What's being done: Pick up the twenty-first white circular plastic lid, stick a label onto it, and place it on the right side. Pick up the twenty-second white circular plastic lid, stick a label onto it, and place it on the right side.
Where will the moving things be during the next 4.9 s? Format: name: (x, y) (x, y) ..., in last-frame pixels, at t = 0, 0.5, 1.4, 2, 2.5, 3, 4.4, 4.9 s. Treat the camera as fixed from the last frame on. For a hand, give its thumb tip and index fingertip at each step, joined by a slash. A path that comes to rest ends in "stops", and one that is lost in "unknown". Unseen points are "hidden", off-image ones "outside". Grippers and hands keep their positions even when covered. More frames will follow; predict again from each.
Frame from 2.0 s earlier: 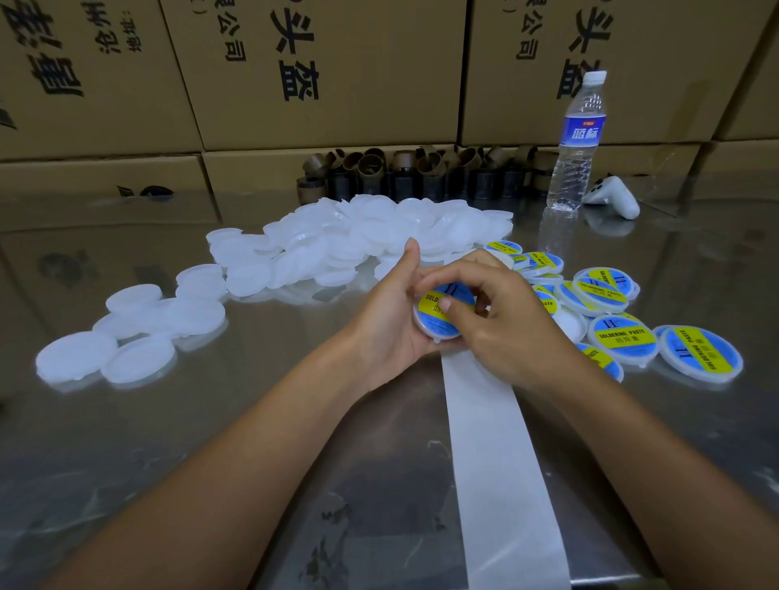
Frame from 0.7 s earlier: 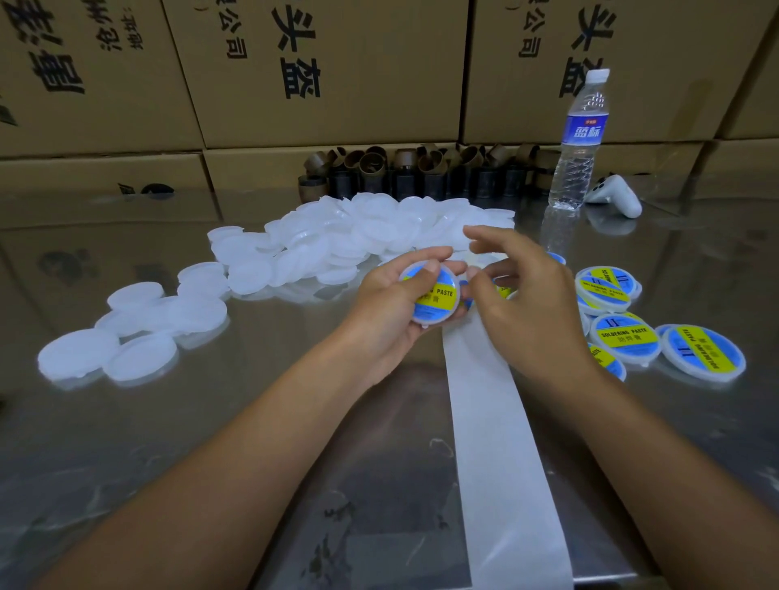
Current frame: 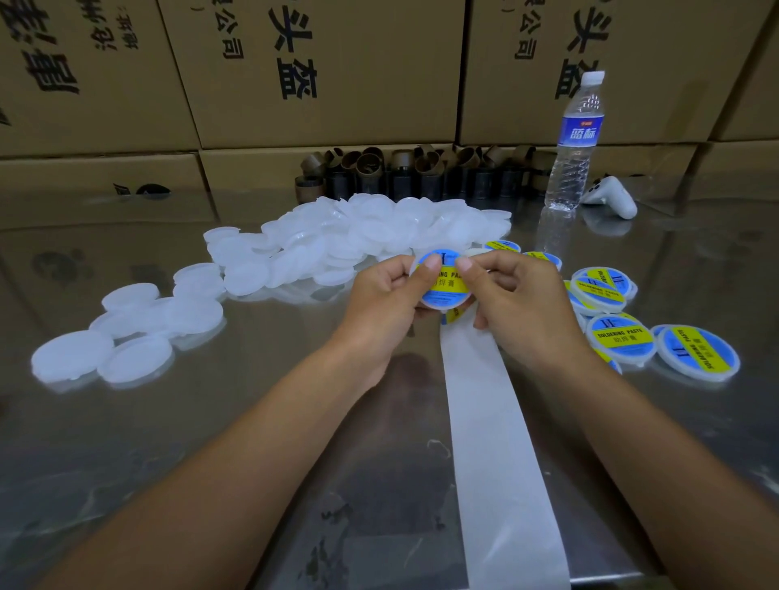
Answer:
white round plastic lid with label: (443, 280) (444, 278) (447, 260) (564, 247) hidden hidden (604, 276) (604, 276)
white round plastic lid: (333, 275) (333, 275) (333, 275) (333, 275) (333, 275) (355, 284) (433, 272) (405, 281)
label roll with white backing strip: (481, 392) (481, 392) (481, 392) (481, 392) (481, 392) (481, 392) (481, 392) (471, 350)
left hand: (439, 256)/(451, 275) (453, 281)/(448, 270) (438, 273)/(450, 260) (348, 263)/(349, 251) (354, 287)/(338, 260) (352, 289)/(355, 276) (432, 247)/(459, 237) (405, 252)/(423, 237)
right hand: (459, 253)/(452, 275) (462, 255)/(462, 269) (450, 272)/(457, 252) (564, 246)/(574, 240) (578, 258)/(611, 246) (568, 253)/(579, 231) (439, 273)/(440, 276) (456, 289)/(468, 270)

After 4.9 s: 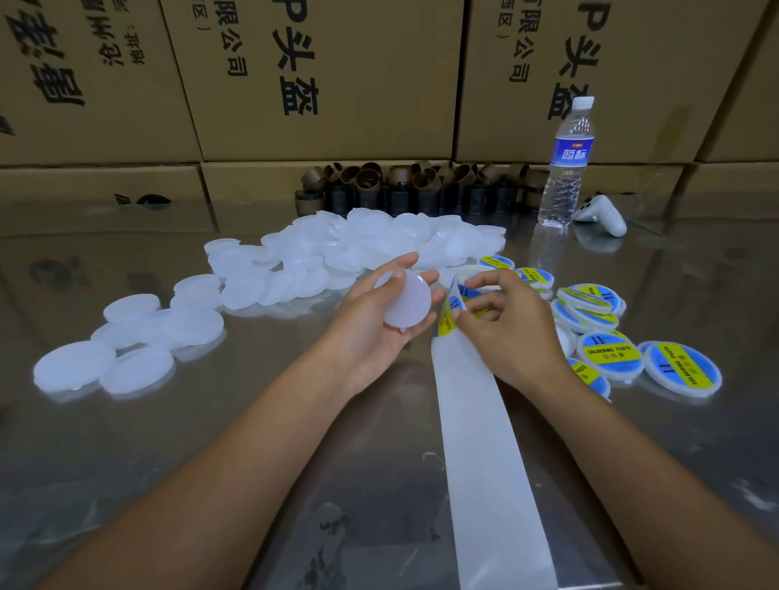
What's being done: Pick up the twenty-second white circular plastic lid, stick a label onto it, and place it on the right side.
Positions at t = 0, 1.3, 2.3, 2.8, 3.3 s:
white round plastic lid: (403, 299) (428, 338) (436, 328) (412, 316) (404, 301)
label roll with white backing strip: (465, 365) (499, 368) (507, 359) (541, 331) (511, 326)
round blue and yellow label: (449, 316) (501, 329) (506, 353) (537, 302) (500, 296)
round blue and yellow label: hidden (515, 289) (497, 298) (467, 266) (434, 281)
left hand: (403, 268)/(420, 255) (453, 318)/(465, 324) (465, 308)/(473, 291) (447, 283)/(443, 285) (425, 251)/(444, 272)
right hand: (451, 304)/(463, 286) (498, 368)/(440, 334) (510, 293)/(477, 290) unknown

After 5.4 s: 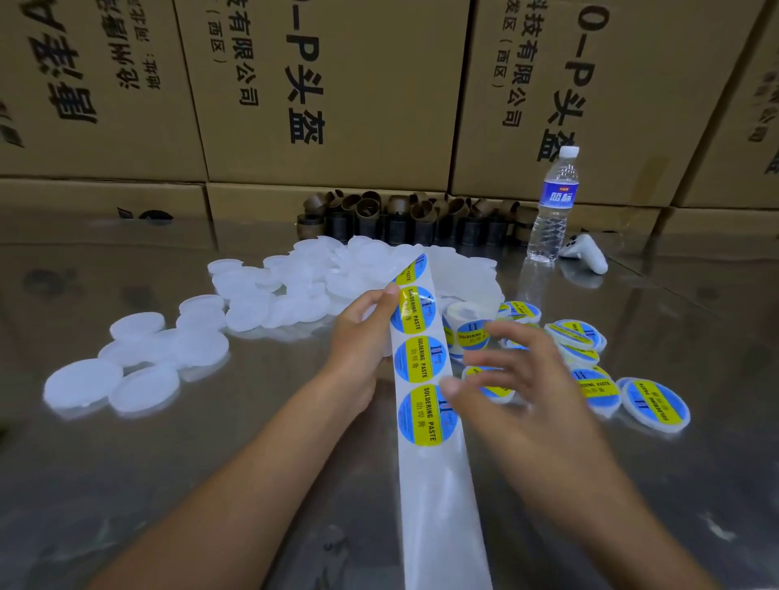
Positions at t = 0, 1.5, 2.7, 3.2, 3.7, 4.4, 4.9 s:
white round plastic lid: hidden (391, 358) (388, 329) (385, 327) (420, 351) (423, 360) (422, 360)
label roll with white backing strip: hidden (425, 383) (443, 378) (431, 378) (441, 417) stops
round blue and yellow label: hidden (428, 349) (520, 287) (474, 256) (465, 273) (458, 285) (430, 342)

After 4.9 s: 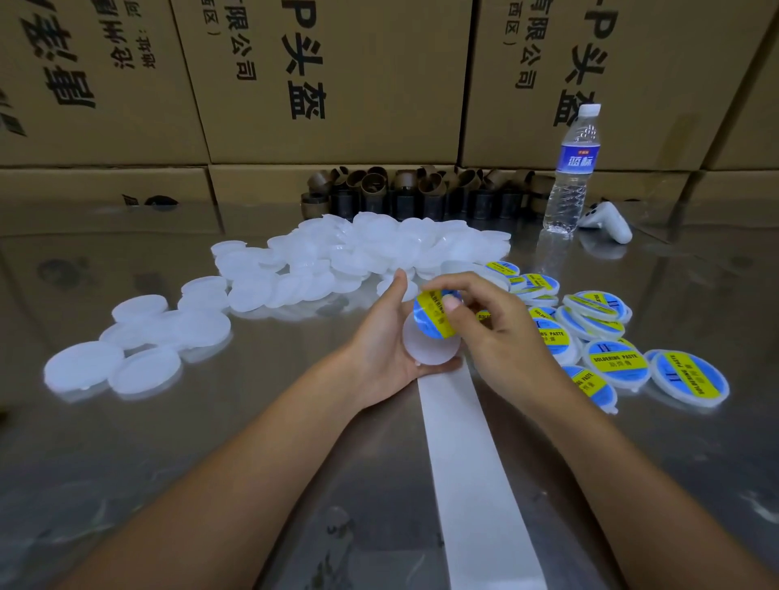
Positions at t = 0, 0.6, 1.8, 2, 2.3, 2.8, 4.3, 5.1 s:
white round plastic lid: (431, 336) (432, 336) (433, 338) (431, 340) (434, 339) (440, 341) (437, 325) (443, 311)
round blue and yellow label: (438, 314) (432, 335) (433, 338) (431, 340) (434, 339) (440, 341) (437, 325) (443, 311)
left hand: (402, 273)/(466, 301) (405, 271)/(471, 305) (404, 273)/(467, 304) (406, 271)/(468, 302) (411, 271)/(476, 302) (426, 358)/(464, 328) (441, 309)/(455, 309) (449, 319)/(456, 307)
right hand: (441, 297)/(420, 289) (434, 323)/(410, 323) (430, 327)/(401, 299) (431, 328)/(401, 299) (429, 324)/(403, 297) (433, 324)/(447, 258) (444, 299)/(446, 312) (451, 305)/(448, 288)

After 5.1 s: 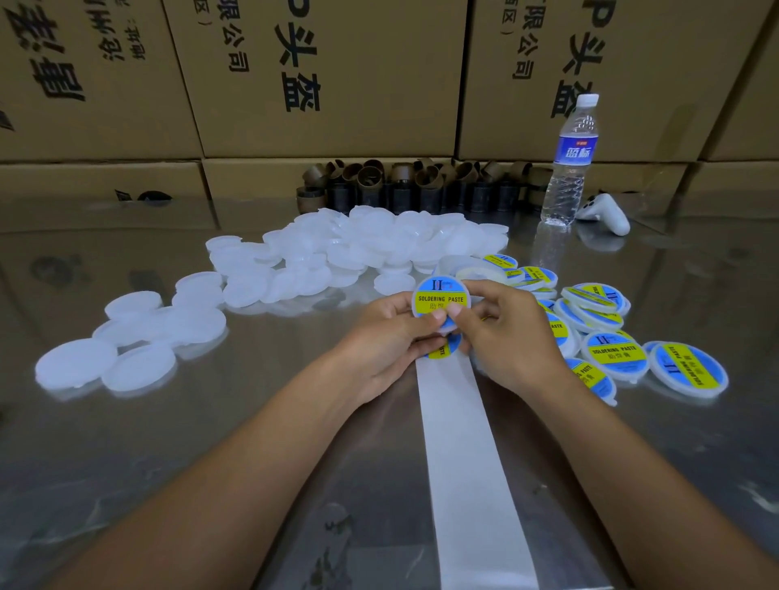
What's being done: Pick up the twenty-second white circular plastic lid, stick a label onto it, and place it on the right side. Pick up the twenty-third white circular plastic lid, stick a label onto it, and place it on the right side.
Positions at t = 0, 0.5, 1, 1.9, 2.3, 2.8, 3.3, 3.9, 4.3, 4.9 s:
white round plastic lid: (441, 304) (443, 294) (444, 297) (508, 297) (538, 298) stops
white round plastic lid: (394, 282) (394, 282) (394, 282) (394, 282) (394, 282) (394, 282) (393, 300) (389, 270) (387, 291) (377, 293)
label roll with white backing strip: (447, 380) (447, 380) (447, 380) (447, 380) (436, 361) stops
round blue and yellow label: (441, 304) (443, 293) (444, 296) (508, 296) (538, 296) stops
left hand: (447, 312)/(454, 300) (442, 310)/(452, 298) (438, 290)/(454, 292) (434, 301)/(441, 299) (405, 287)/(410, 280) (402, 310)/(395, 270) (396, 306)/(394, 296) (370, 253)/(404, 254) (383, 259)/(402, 250) (375, 260)/(391, 253)
right hand: (449, 298)/(445, 282) (449, 303)/(447, 276) (467, 283)/(452, 280) (564, 278)/(583, 257) (441, 333)/(443, 312) (441, 335)/(436, 318) (439, 336)/(432, 322) (442, 331)/(429, 310) (441, 329)/(444, 299) (443, 319)/(443, 293)

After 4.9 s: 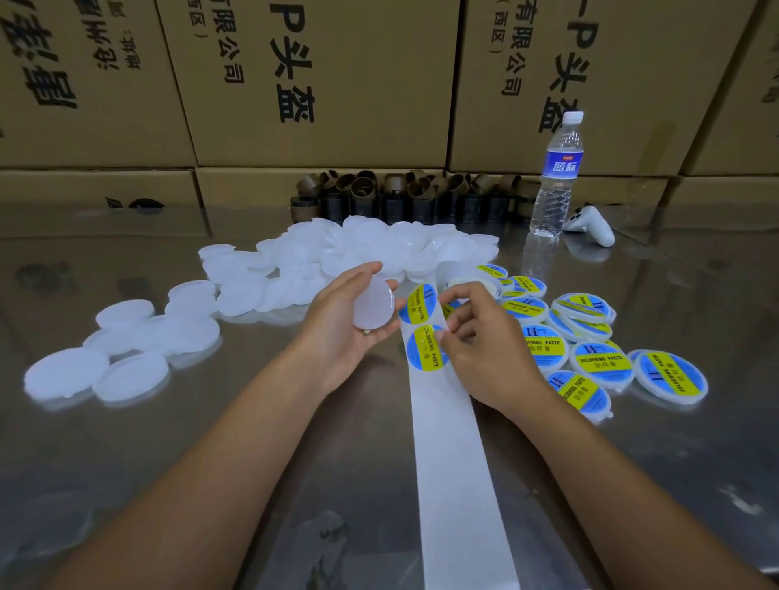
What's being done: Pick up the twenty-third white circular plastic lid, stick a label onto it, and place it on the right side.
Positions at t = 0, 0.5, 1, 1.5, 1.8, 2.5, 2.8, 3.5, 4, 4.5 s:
white round plastic lid: (371, 303) (394, 331) (392, 336) (396, 336) (389, 333) (385, 329) (386, 326) (405, 316) (409, 325) (418, 329)
label roll with white backing strip: (435, 371) (442, 357) (434, 362) (443, 364) (433, 361) (428, 356) (428, 352) (439, 388) stops
round blue and yellow label: (428, 348) (438, 315) (433, 321) (437, 318) (428, 323) (487, 210) (488, 227) (450, 253) (425, 271) (449, 268)
left hand: (369, 271)/(385, 264) (413, 284)/(431, 296) (415, 294)/(436, 301) (415, 298)/(432, 304) (412, 294)/(429, 299) (399, 287)/(412, 293) (395, 279)/(413, 292) (378, 272)/(420, 286) (382, 279)/(432, 295) (396, 278)/(441, 300)
right hand: (436, 328)/(435, 303) (447, 300)/(452, 287) (426, 310)/(430, 282) (431, 309)/(430, 292) (425, 300)/(425, 309) (435, 286)/(461, 211) (416, 300)/(464, 218) (423, 304)/(446, 241) (427, 307)/(419, 275) (446, 294)/(450, 251)

